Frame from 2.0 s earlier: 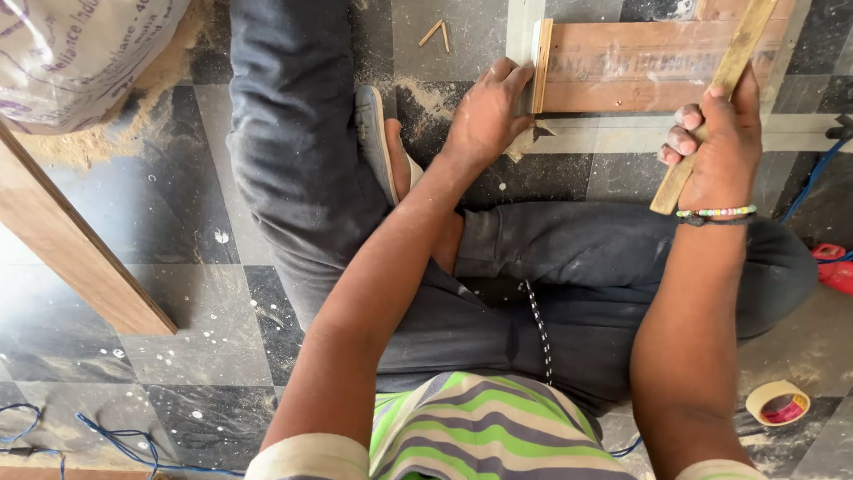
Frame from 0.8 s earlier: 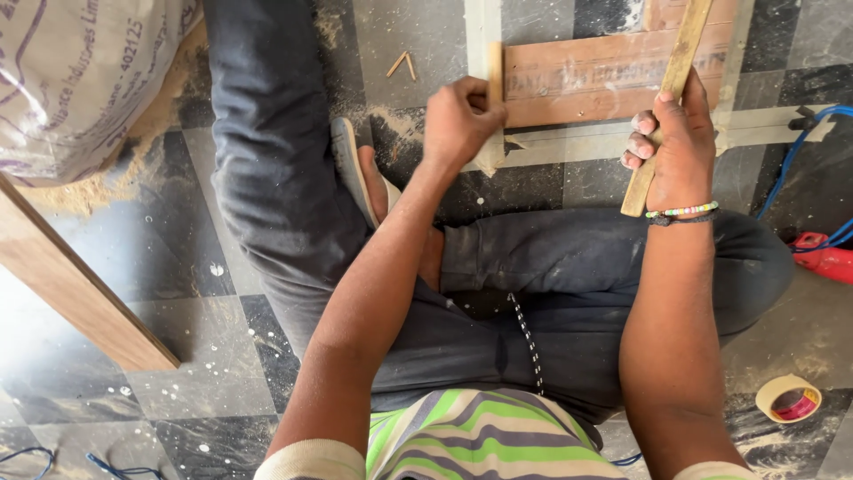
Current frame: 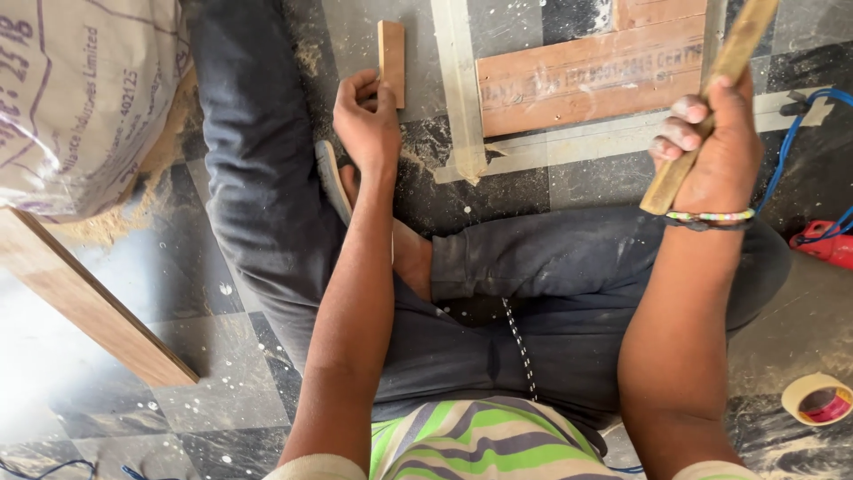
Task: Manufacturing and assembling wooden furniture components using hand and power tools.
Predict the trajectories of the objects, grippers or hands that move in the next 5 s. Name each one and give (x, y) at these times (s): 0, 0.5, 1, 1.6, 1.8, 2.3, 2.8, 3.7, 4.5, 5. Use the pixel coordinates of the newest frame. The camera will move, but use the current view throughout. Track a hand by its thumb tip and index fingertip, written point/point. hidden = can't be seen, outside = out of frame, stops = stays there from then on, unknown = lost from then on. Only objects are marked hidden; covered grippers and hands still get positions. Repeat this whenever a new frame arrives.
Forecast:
wooden-handled hammer: (716, 91) (743, 93) (732, 86) (725, 88) (756, 94) (795, 89) (773, 86) (833, 92) outside (843, 116)
small wood block with one white face: (392, 64) (390, 65) (390, 68) (392, 66) (385, 57) (385, 57) (385, 57) (385, 57) (352, 33) hidden
left hand: (383, 86)/(372, 77) (418, 93)/(371, 77) (411, 98)/(376, 76) (409, 97)/(377, 74) (442, 102)/(408, 60) (543, 140)/(534, 49) (538, 144)/(533, 55) (629, 36)/(647, 24) (358, 26)/outside outside
right hand: (729, 76)/(736, 44) (755, 81)/(736, 105) (737, 87)/(723, 102) (733, 87)/(716, 110) (765, 98)/(751, 100) (784, 113)/(779, 90) (761, 114)/(748, 116) (829, 119)/(814, 87) outside outside/(837, 98)

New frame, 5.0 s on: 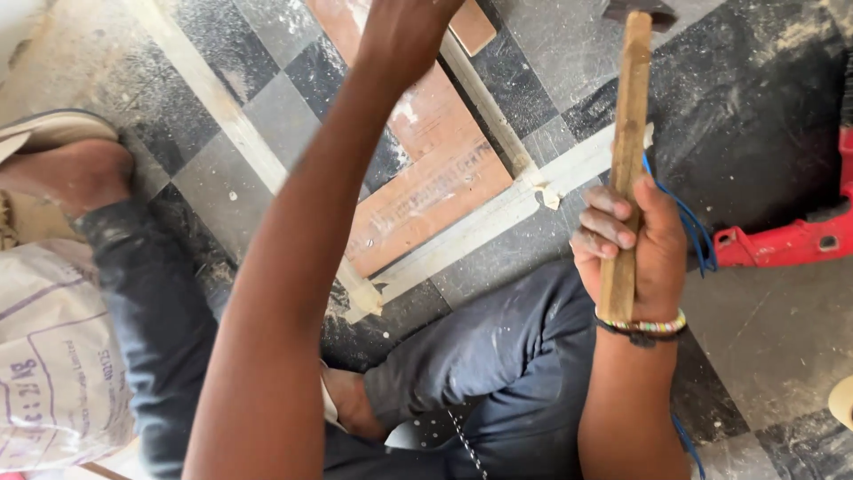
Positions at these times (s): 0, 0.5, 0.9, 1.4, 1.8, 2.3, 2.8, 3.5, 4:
wooden-handled hammer: (628, 160) (636, 142) (648, 144) (634, 136) (632, 138) (618, 147) (615, 146) (614, 139) (615, 163)
long narrow plywood strip: (471, 27) (466, 60) (463, 85) (452, 86) (447, 87) (448, 92) (445, 92) (449, 89) (452, 101)
right hand: (651, 177)/(617, 143) (663, 170)/(624, 138) (668, 172)/(636, 137) (658, 164)/(619, 124) (653, 169)/(617, 129) (637, 174)/(605, 134) (636, 173)/(601, 132) (627, 169)/(605, 134) (631, 178)/(609, 161)

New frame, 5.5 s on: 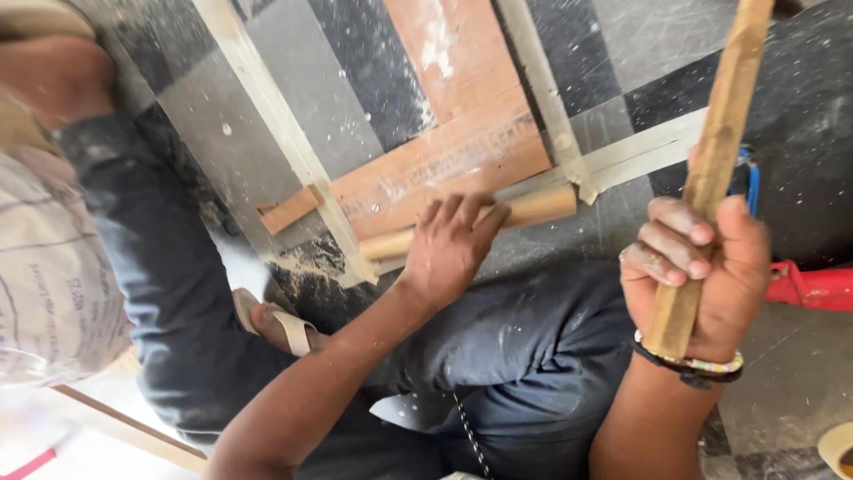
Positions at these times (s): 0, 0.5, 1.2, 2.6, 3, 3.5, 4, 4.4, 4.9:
wooden-handled hammer: (714, 160) (725, 184) (710, 172) (702, 153) (728, 144) (689, 146) (659, 164) (635, 176) (522, 205)
long narrow plywood strip: (469, 224) (495, 230) (488, 204) (482, 198) (497, 185) (498, 190) (271, 198) (282, 192) (279, 197)
left hand: (492, 239)/(494, 218) (433, 251)/(432, 242) (428, 263)/(407, 236) (448, 245)/(408, 188) (457, 235)/(429, 158) (466, 245)/(444, 205) (278, 253)/(283, 242) (274, 237)/(271, 224) (279, 241)/(263, 233)
right hand: (743, 210)/(701, 173) (770, 206)/(717, 181) (749, 171)/(711, 184) (716, 165)/(695, 180) (745, 146)/(719, 159) (701, 142)/(676, 144) (654, 153)/(632, 176) (609, 190)/(615, 184) (520, 257)/(543, 201)

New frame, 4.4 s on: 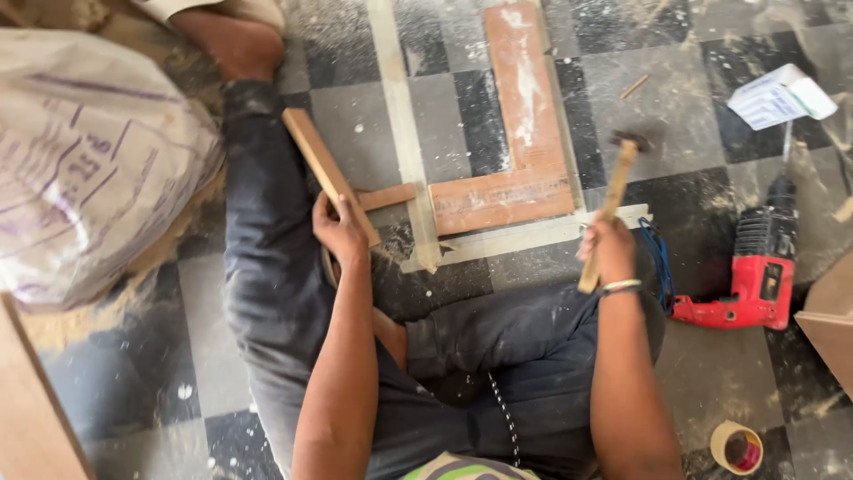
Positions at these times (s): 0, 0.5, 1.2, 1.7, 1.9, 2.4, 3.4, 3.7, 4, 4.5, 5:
wooden-handled hammer: (609, 211) (569, 203) (601, 196) (595, 153) (604, 152) (621, 155) (630, 198) (616, 187) (608, 174) (645, 232) (563, 188)
small wood block with one white face: (386, 197) (386, 197) (386, 197) (384, 188) (381, 184) (425, 168) (477, 137) (479, 134) (476, 143) (382, 181) (335, 220)
long narrow plywood strip: (331, 177) (326, 179) (319, 180) (332, 219) stops
left hand: (341, 193)/(332, 187) (343, 199)/(324, 189) (377, 203)/(360, 185) (393, 191)/(382, 174) (396, 177)/(382, 170) (460, 151)/(439, 150) (508, 156)/(467, 136) (503, 161)/(466, 127) (494, 168)/(462, 134) (392, 196)/(376, 172) (385, 197)/(359, 169)
right hand: (595, 218)/(595, 218) (558, 235)/(575, 206) (571, 223)/(576, 206) (593, 209)/(578, 190) (611, 210)/(591, 192) (629, 204)/(610, 187) (615, 219)/(605, 206) (619, 221)/(601, 203) (609, 211)/(594, 196) (629, 236)/(628, 232) (489, 172)/(512, 155)

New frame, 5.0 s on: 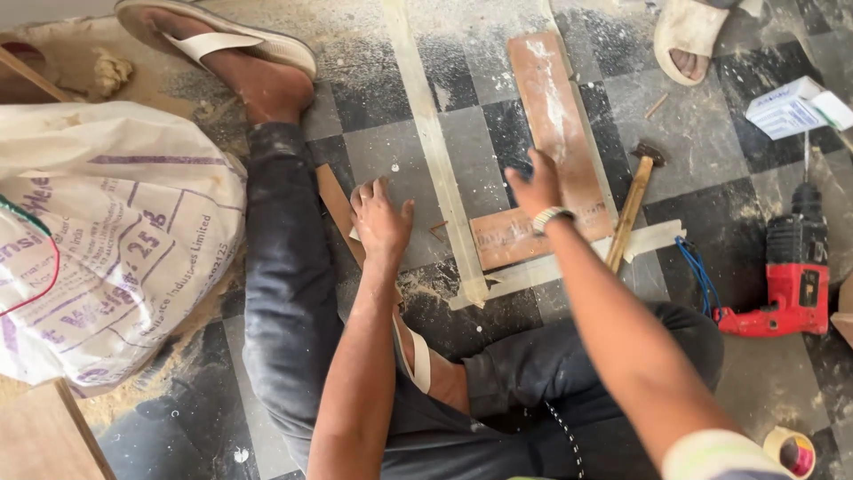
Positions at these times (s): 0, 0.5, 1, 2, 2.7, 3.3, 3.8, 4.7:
wide plywood plank: hidden outside (634, 13) (481, 162) (469, 142) (488, 137) (473, 146) (469, 139)
left hand: (408, 204)/(380, 178) (414, 196)/(396, 185) (450, 199)/(437, 189) (456, 230)/(458, 196) (479, 227)/(457, 205) (489, 220)/(451, 192) (485, 229)/(453, 197) (483, 225)/(459, 205)
right hand: (509, 171)/(530, 152) (708, 36)/(688, 37) outside (486, 138)/(493, 128) (456, 174)/(494, 127) (506, 159)/(498, 146) (448, 162)/(488, 116) (459, 202)/(488, 153)

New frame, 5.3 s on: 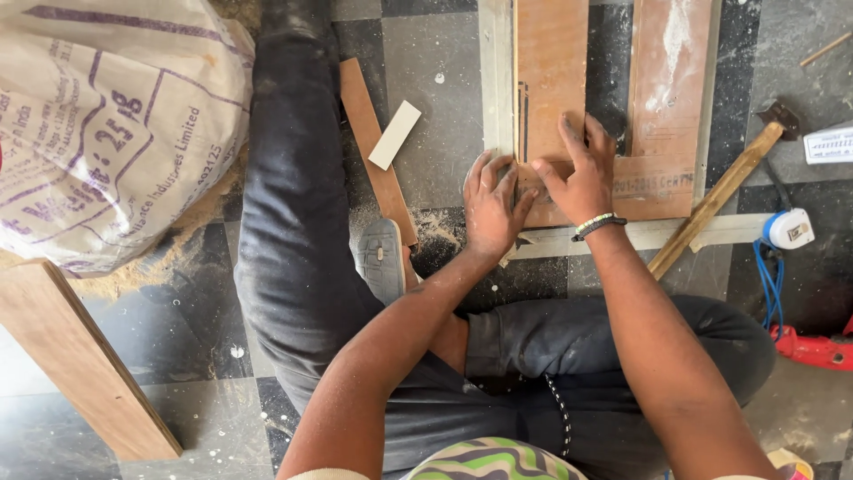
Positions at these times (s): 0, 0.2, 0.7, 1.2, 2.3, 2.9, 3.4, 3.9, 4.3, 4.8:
small wood block with one white face: (395, 135) (395, 135) (395, 135) (506, 132) (513, 145) (508, 141) (508, 135) stops
wide plywood plank: (550, 67) (549, 68) (552, 73) (553, 77) (551, 94) (545, 94) stops
left hand: (535, 193)/(512, 162) (533, 193)/(510, 163) (483, 151)/(466, 117) (504, 129)/(489, 126) (516, 144)/(503, 133) (508, 138)/(497, 128) (507, 132)/(497, 121) (511, 140)/(497, 122) stops
right hand: (535, 166)/(564, 119) (544, 163)/(557, 125) (547, 164)/(564, 127) (546, 162)/(564, 126) (520, 114)/(568, 65) (523, 126)/(551, 80) stops

